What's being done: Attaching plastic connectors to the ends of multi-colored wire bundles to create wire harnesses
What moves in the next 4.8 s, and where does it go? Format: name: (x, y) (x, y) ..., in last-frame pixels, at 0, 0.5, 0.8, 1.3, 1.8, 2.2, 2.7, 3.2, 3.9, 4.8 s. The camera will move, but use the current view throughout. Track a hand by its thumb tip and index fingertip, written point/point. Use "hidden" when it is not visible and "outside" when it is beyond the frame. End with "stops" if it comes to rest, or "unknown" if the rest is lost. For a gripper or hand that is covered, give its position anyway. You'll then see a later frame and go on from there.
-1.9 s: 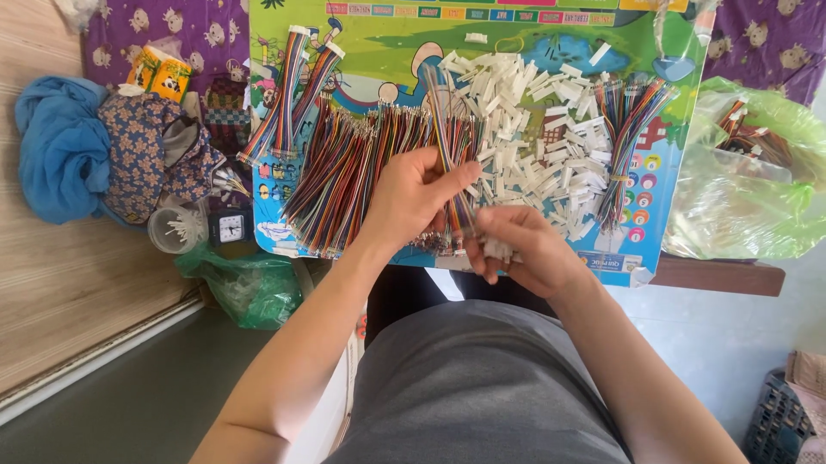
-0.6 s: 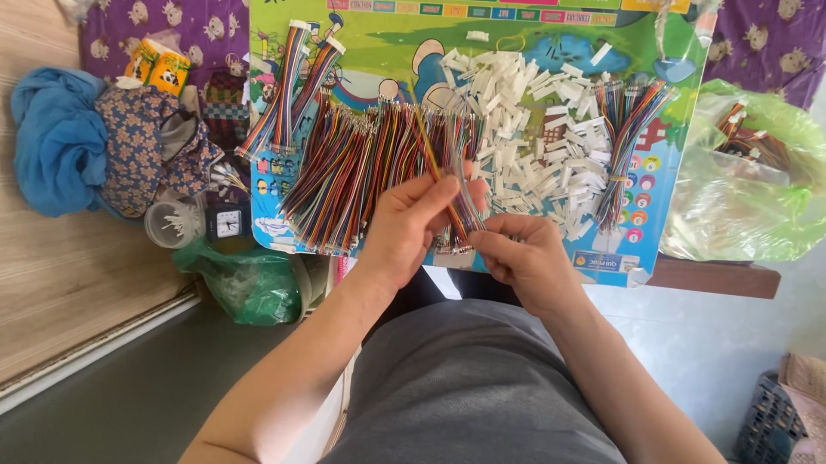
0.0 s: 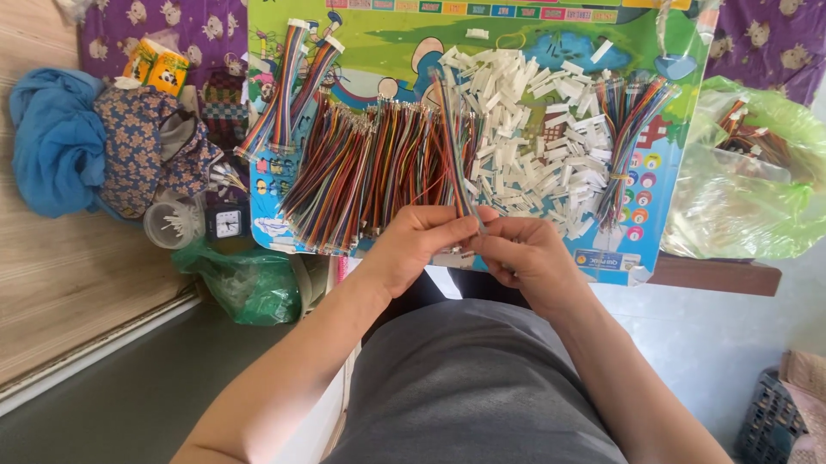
multi-colored wire bundle: (456, 161) (436, 198) (445, 242) (448, 265) (449, 263) (451, 275) (437, 259) (442, 275) (441, 252) (426, 295)
handful of white plastic connectors: (515, 253) (513, 266) (515, 259) (518, 248) (524, 251) (521, 251) (518, 251) (521, 248) (526, 244) (527, 299)
left hand: (483, 214)/(488, 219) (416, 130)/(432, 134) (483, 194)/(485, 208) (489, 238)/(489, 249) (491, 235)/(494, 246) (493, 245)/(499, 252) (490, 225)/(493, 237) (495, 227)/(500, 243) (490, 236)/(496, 243) (487, 288)/(487, 297)
right hand: (474, 244)/(481, 254) (473, 272)/(479, 282) (502, 218)/(493, 244) (487, 204)/(487, 213) (497, 213)/(487, 210) (469, 221)/(465, 213) (495, 193)/(485, 216) (490, 202)/(480, 209) (535, 220)/(496, 183) (496, 282)/(489, 271)

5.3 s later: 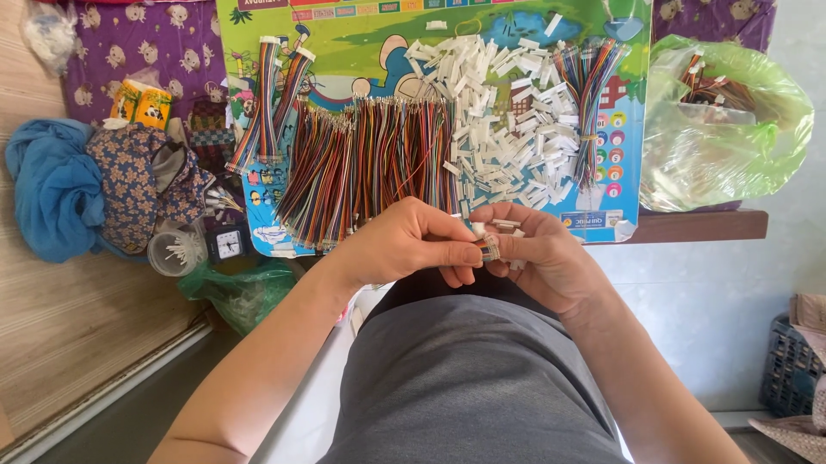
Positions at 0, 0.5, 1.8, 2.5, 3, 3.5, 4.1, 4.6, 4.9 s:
multi-colored wire bundle: (419, 266) (412, 265) (410, 255) (408, 253) (410, 256) (413, 256) (431, 248) (432, 263) (422, 271)
handful of white plastic connectors: (512, 246) (530, 260) (531, 258) (520, 241) (521, 255) (518, 249) (535, 271) stops
left hand: (484, 261)/(482, 268) (477, 256)/(475, 263) (474, 251)/(472, 259) (469, 248)/(465, 256) (467, 258)/(465, 263) (469, 256)/(467, 264) (476, 210)/(479, 223) (485, 236)/(482, 253) (484, 241)/(468, 263)
right hand: (485, 246)/(478, 220) (501, 247)/(493, 235) (496, 247)/(487, 230) (489, 246)/(485, 230) (484, 253)/(479, 242) (479, 255)/(478, 244) (495, 248)/(489, 239) stops

